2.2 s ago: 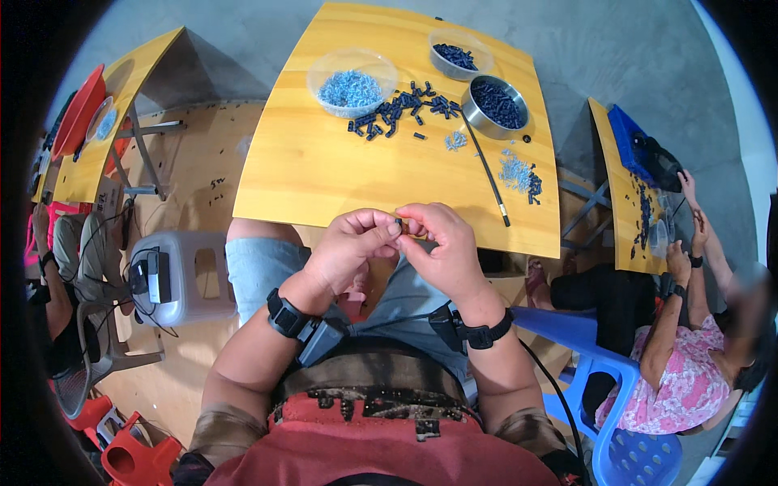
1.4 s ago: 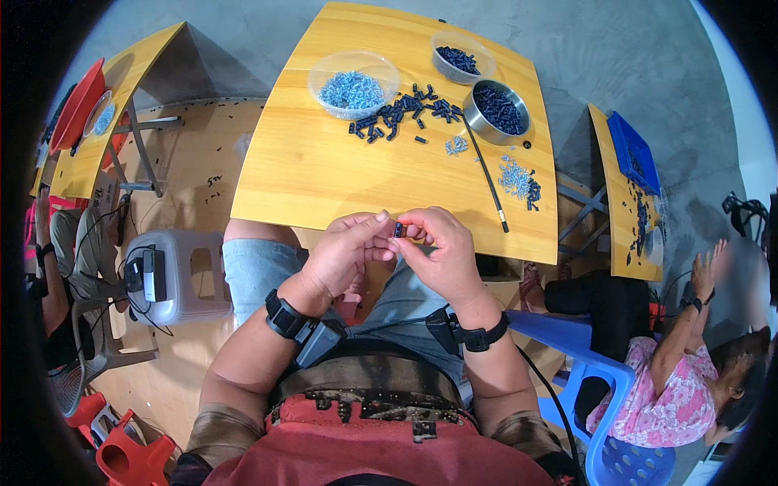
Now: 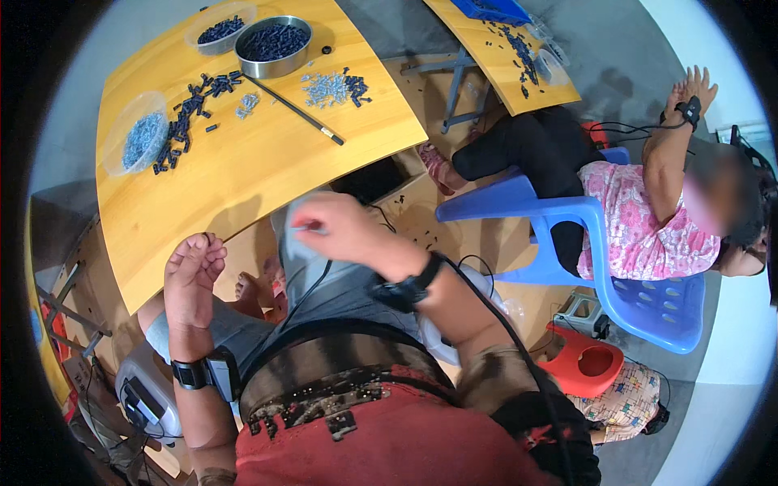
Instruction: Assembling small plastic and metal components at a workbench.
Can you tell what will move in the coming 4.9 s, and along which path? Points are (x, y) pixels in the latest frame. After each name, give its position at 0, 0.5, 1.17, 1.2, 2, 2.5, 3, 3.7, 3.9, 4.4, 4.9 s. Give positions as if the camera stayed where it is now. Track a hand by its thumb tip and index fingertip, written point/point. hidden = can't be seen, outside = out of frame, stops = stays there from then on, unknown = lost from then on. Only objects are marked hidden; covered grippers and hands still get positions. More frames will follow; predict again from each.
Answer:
small dark plastic sleeve: (209, 236) (216, 239) (220, 242) (220, 243) (215, 245) (215, 246) (217, 246) (224, 237) (223, 230) (203, 186) (200, 191)
left hand: (195, 242)/(205, 242) (204, 244)/(213, 243) (208, 247)/(219, 246) (209, 247)/(219, 246) (204, 250)/(215, 247) (204, 250)/(215, 247) (206, 250)/(216, 249) (216, 243)/(223, 245) (216, 238)/(223, 238) (200, 199)/(203, 194) (197, 201)/(202, 196)
right hand: (295, 238)/(297, 227) (433, 259)/(435, 257) (443, 289)/(441, 279) (443, 287)/(441, 278) (447, 309)/(453, 296) (449, 309)/(458, 297) (452, 312)/(458, 300) (349, 254)/(349, 233) (277, 178)/(280, 168) (227, 133)/(226, 128) (222, 133)/(222, 129)

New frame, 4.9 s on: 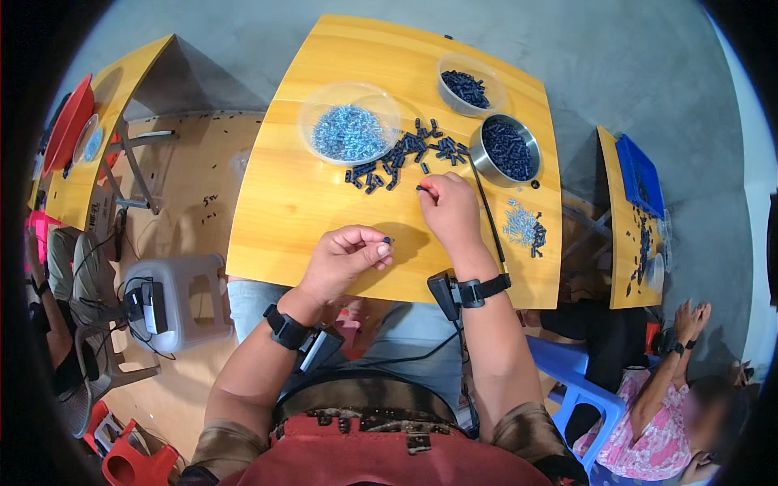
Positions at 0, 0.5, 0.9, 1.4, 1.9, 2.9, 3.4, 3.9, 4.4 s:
right hand: (423, 195)/(425, 190) (423, 199)/(425, 193) (437, 212)/(439, 204) (439, 225)/(439, 220) (440, 222)/(442, 215) (452, 171)/(457, 168) (462, 217)/(461, 212) (456, 217)/(455, 214) (412, 257)/(417, 253)

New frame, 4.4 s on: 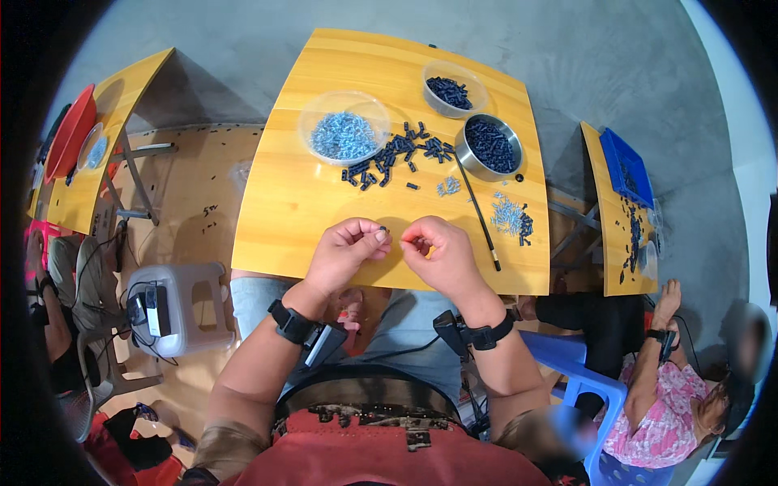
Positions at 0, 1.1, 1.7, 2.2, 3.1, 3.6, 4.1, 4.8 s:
small dark plastic sleeve: (383, 228) (395, 260) (393, 255) (391, 249) (394, 257) (398, 265) stops
left hand: (379, 236)/(382, 236) (393, 264)/(389, 262) (393, 264)/(392, 264) (385, 258)/(390, 254) (382, 261)/(385, 253) (390, 270)/(394, 265) (395, 267)/(398, 266) (393, 262)/(399, 264)
right hand: (406, 246)/(410, 241) (405, 269)/(402, 259) (406, 272)/(406, 260) (410, 266)/(412, 261) (409, 270)/(412, 265) (409, 270)/(410, 265) (410, 273)/(410, 263) (404, 277)/(404, 259)

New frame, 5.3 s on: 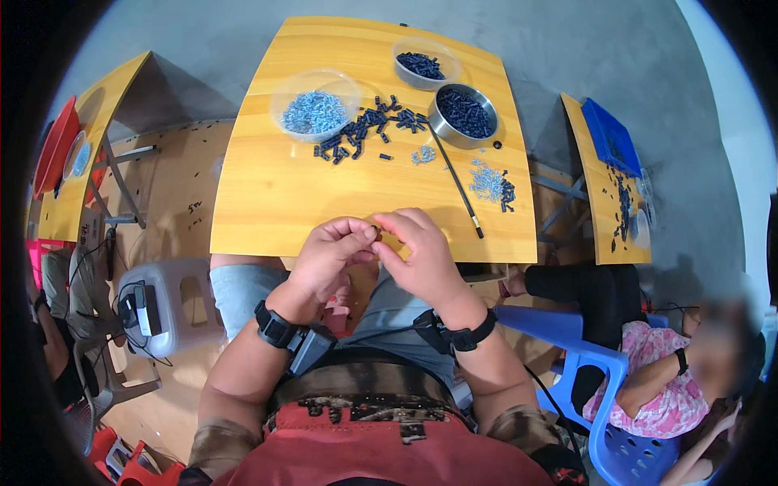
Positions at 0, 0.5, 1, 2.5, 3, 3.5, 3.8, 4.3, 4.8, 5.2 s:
small dark plastic sleeve: (378, 230) (356, 206) (353, 212) (351, 214) stops
left hand: (366, 232)/(370, 233) (348, 212)/(351, 212) (345, 216)/(347, 214) (344, 221)/(346, 216) stops
right hand: (382, 243)/(382, 222) (438, 215)/(442, 208) (480, 155)/(482, 153) (471, 127)/(468, 124) (463, 121)/(459, 120) (457, 129)/(459, 123) (464, 119)/(465, 114) (454, 135)/(455, 131) (459, 128)/(461, 129) (454, 136)/(453, 135)

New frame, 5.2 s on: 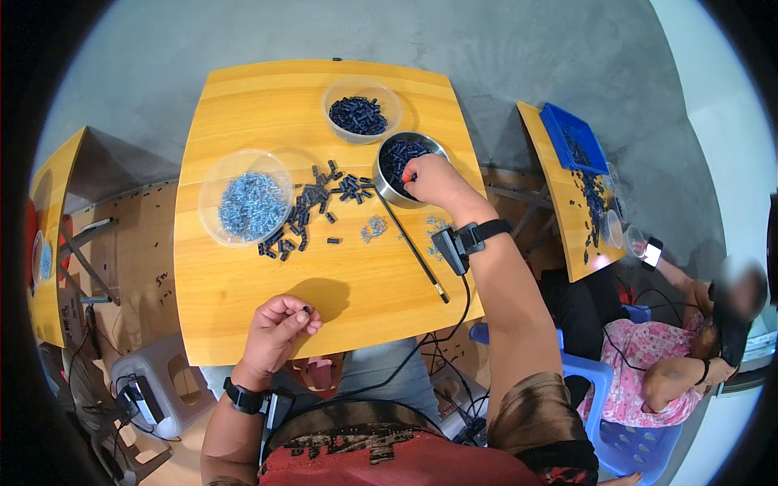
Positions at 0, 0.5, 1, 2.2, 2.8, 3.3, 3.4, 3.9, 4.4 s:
right hand: (408, 187)/(406, 184) (412, 186)/(411, 182) (416, 176)/(416, 172) (402, 189)/(406, 177) (405, 184)/(403, 177) (421, 168)/(412, 166) (424, 166)/(414, 164) (430, 171)/(417, 167) (428, 173)/(416, 167)

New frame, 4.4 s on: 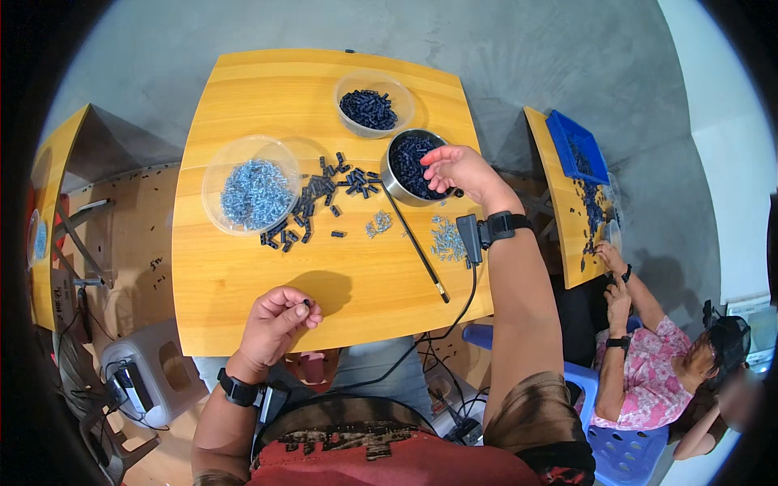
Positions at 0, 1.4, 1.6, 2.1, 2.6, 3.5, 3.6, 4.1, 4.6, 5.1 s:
right hand: (435, 173)/(423, 166) (408, 101)/(413, 90) (423, 159)/(425, 156) (419, 187)/(417, 180) (431, 169)/(421, 161) (415, 179)/(416, 171) (415, 179)/(416, 170) (429, 162)/(429, 157) (414, 179)/(411, 173) (424, 175)/(428, 169)

